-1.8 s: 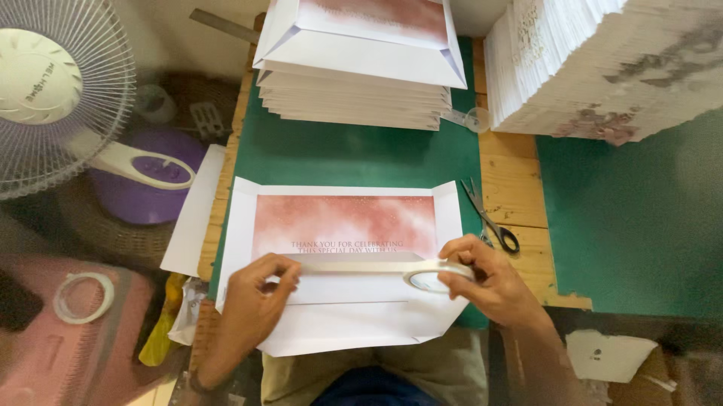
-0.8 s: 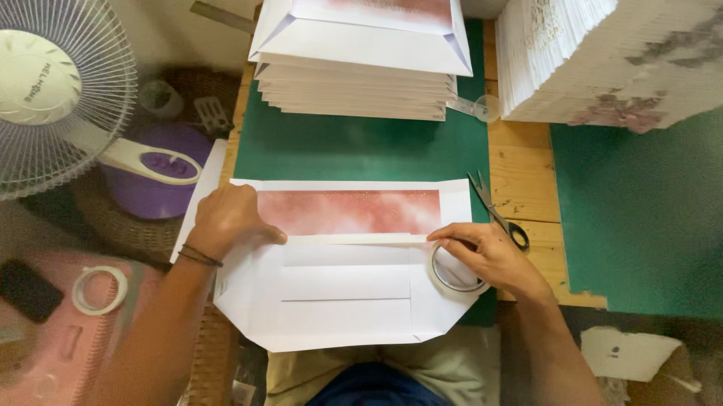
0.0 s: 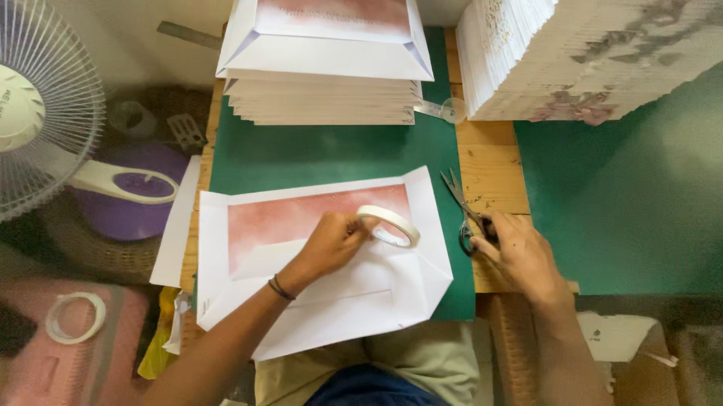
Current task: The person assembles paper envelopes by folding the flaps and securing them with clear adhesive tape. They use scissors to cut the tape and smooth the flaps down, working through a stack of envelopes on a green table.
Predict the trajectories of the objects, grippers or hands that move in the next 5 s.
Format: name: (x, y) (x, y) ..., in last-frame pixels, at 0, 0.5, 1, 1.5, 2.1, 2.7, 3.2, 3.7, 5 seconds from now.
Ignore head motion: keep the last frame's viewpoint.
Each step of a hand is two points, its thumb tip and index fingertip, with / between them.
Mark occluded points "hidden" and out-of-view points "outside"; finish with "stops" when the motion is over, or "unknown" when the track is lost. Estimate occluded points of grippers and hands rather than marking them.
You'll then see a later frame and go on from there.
white tape roll: (387, 227) (371, 205) (379, 248) (376, 276) (413, 264) (403, 260) (399, 295) (424, 312) (430, 268)
black-handled scissors: (469, 215) (499, 232) (413, 272) (460, 207) (468, 214) stops
white and pink paper envelope: (323, 257) (315, 254) (318, 253) (313, 254) (315, 244) (329, 206) stops
left hand: (373, 223)/(368, 234) (357, 199)/(364, 219) (376, 235)/(372, 231) (375, 261)/(372, 254) (308, 326)/(336, 287) (344, 262)/(350, 259) (266, 284)/(259, 285) (270, 292)/(260, 291) (405, 262)/(396, 276)
right hand: (474, 238)/(486, 221) (512, 259)/(504, 230) (420, 294)/(428, 264) (464, 225)/(470, 209) (420, 261)/(424, 252) (402, 253)/(411, 257) (402, 278)/(399, 266) (407, 290)/(398, 285) (470, 228)/(473, 211)

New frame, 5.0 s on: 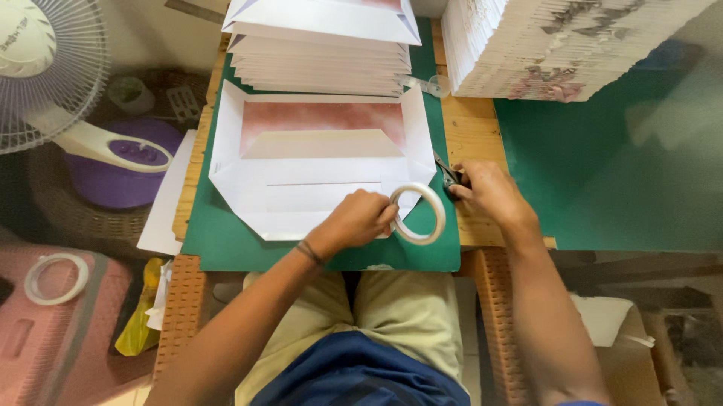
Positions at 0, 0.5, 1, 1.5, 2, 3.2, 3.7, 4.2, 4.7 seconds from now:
white tape roll: (417, 214) (408, 205) (396, 209) (401, 242) (400, 229) (458, 141) stops
black-handled scissors: (450, 176) (468, 174) (465, 172) (454, 171) (458, 161) (451, 182) stops
white and pink paper envelope: (322, 165) (320, 162) (319, 158) (327, 164) (325, 162) (331, 185) (333, 188) (332, 185) (320, 168)
left hand: (395, 208)/(386, 225) (389, 200)/(381, 221) (382, 198)/(378, 209) (390, 224)/(381, 222) (387, 215)/(380, 214) (298, 215)/(260, 184) (290, 219)/(264, 185) (289, 214)/(263, 182) (274, 190)/(253, 160)
right hand: (454, 182)/(456, 169) (486, 189)/(466, 165) (483, 188)/(470, 159) (449, 183)/(460, 173) (444, 178)/(452, 159) (271, 159)/(270, 154) (273, 160)/(283, 150) (282, 147)/(290, 151) (446, 134)/(446, 133)

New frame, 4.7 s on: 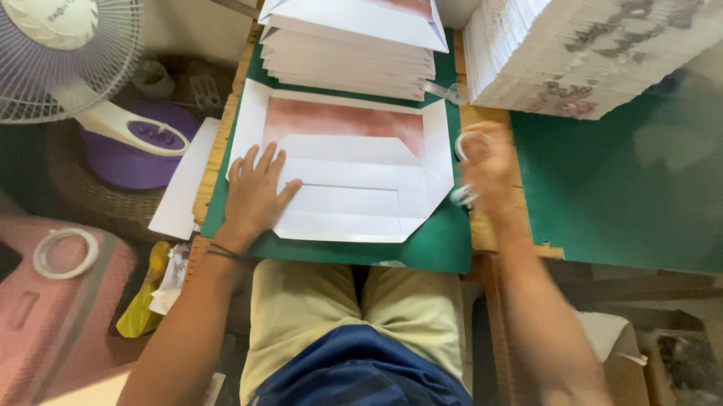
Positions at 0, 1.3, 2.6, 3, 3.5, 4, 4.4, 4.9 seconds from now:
white rectangular card insert: (185, 180) (185, 180) (185, 180) (197, 174) (184, 181) (355, 190) (357, 186) (355, 184)
left hand: (299, 184)/(280, 153) (300, 184)/(281, 153) (193, 193)/(168, 185) (201, 231)/(164, 214) (167, 194)/(151, 180) (270, 181)/(264, 173) (278, 199)/(280, 175) (273, 198)/(276, 175)
right hand: (472, 140)/(472, 139) (314, 235)/(311, 231) (407, 193)/(405, 182) (403, 197)/(408, 184) (412, 207)/(413, 179) (430, 196)/(431, 164) (421, 199)/(429, 182) (419, 203)/(428, 183)

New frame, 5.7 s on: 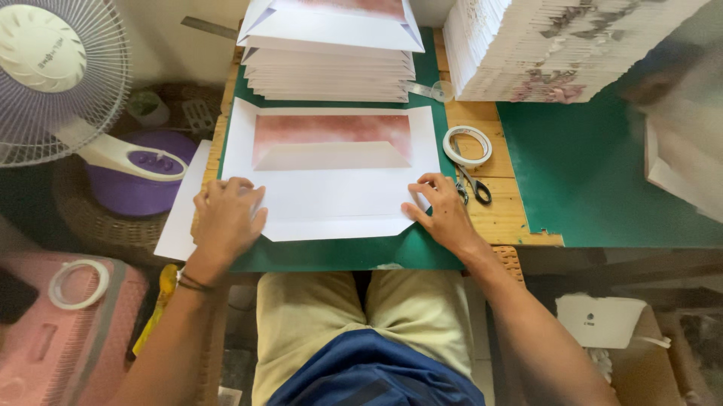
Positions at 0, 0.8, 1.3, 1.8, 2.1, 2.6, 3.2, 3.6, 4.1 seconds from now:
white rectangular card insert: (334, 193) (333, 188) (341, 188) (361, 196) (361, 189) (359, 190) hidden hidden hidden
left hand: (263, 214)/(263, 192) (338, 220)/(326, 196) (306, 209)/(293, 190) (244, 168)/(278, 185) (262, 201)/(250, 156) (273, 196)/(256, 197) (297, 208)/(273, 183) (316, 189)/(272, 145) (299, 211)/(273, 168)
right hand: (406, 207)/(413, 188) (419, 186)/(404, 157) (317, 222)/(309, 206) (284, 214)/(305, 205) (286, 214)/(308, 213) (285, 219)/(312, 218) (373, 212)/(383, 185) (383, 145)/(391, 139) (369, 197)/(387, 153)

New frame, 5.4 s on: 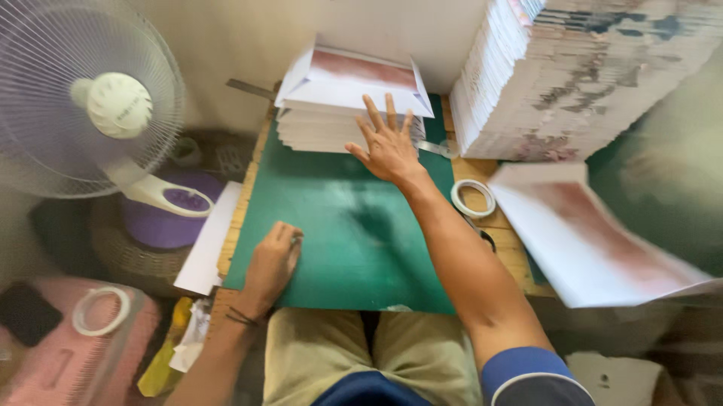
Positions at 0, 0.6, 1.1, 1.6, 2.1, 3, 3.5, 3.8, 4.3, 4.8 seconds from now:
white tape roll: (473, 198) (473, 198) (471, 189) (450, 226) (419, 275) (451, 281) (424, 280) (392, 223) (389, 218) (383, 276)
black-handled scissors: (482, 235) (482, 235) (482, 235) (482, 235) (482, 235) (482, 235) (482, 235) (465, 226) (427, 277) (456, 225)
white and pink paper envelope: (356, 81) (330, 229) (329, 237) (342, 275) (343, 277) (347, 278) (343, 277) (332, 266) stops
left hand: (303, 241)/(298, 235) (288, 245)/(285, 240) (297, 261)/(275, 224) (311, 291)/(312, 264) (323, 286)/(321, 289) (280, 257)/(259, 237) (408, 271)/(412, 253) (375, 223)/(372, 237) (374, 221)/(377, 228) (379, 268)/(380, 260)
right hand: (349, 149)/(360, 120) (390, 265)/(388, 250) (435, 197)/(439, 183) (492, 230)/(475, 235) (424, 283)/(420, 269) (432, 259)/(424, 256) (434, 257)/(429, 244) (464, 247)/(474, 234) (441, 314)/(438, 277) (459, 249)/(462, 233)

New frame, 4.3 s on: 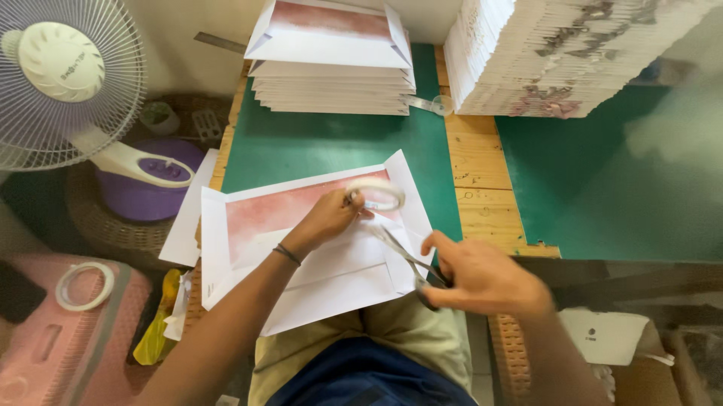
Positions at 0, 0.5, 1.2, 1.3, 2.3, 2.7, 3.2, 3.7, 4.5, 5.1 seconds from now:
white tape roll: (375, 195) (368, 257) (421, 211) (412, 220) (402, 271) (418, 275) (411, 268) (412, 224) (405, 255) (465, 168)
black-handled scissors: (411, 262) (447, 202) (459, 211) (459, 211) (459, 211) (459, 211) (456, 204) (472, 196) (470, 195) (462, 216)
white and pink paper envelope: (316, 241) (318, 246) (317, 225) (331, 187) (333, 181) (330, 186) (332, 183) (331, 179) (327, 181) (333, 180)
left hand: (362, 197)/(367, 204) (368, 246)/(369, 237) (308, 293)/(333, 262) (311, 248)/(327, 221) (274, 244)/(267, 239) (270, 248)/(241, 229) (404, 250)/(392, 248) (395, 224)/(381, 246) (389, 238)/(388, 236) (307, 200)/(286, 167)
right hand: (431, 293)/(429, 255) (452, 224)/(455, 207) (433, 217)/(433, 202) (420, 220)/(421, 215) (386, 251)/(378, 249) (398, 258)/(387, 252) (451, 217)/(456, 212) (482, 219)/(476, 185) (473, 216)/(482, 197) (453, 190)/(452, 178)

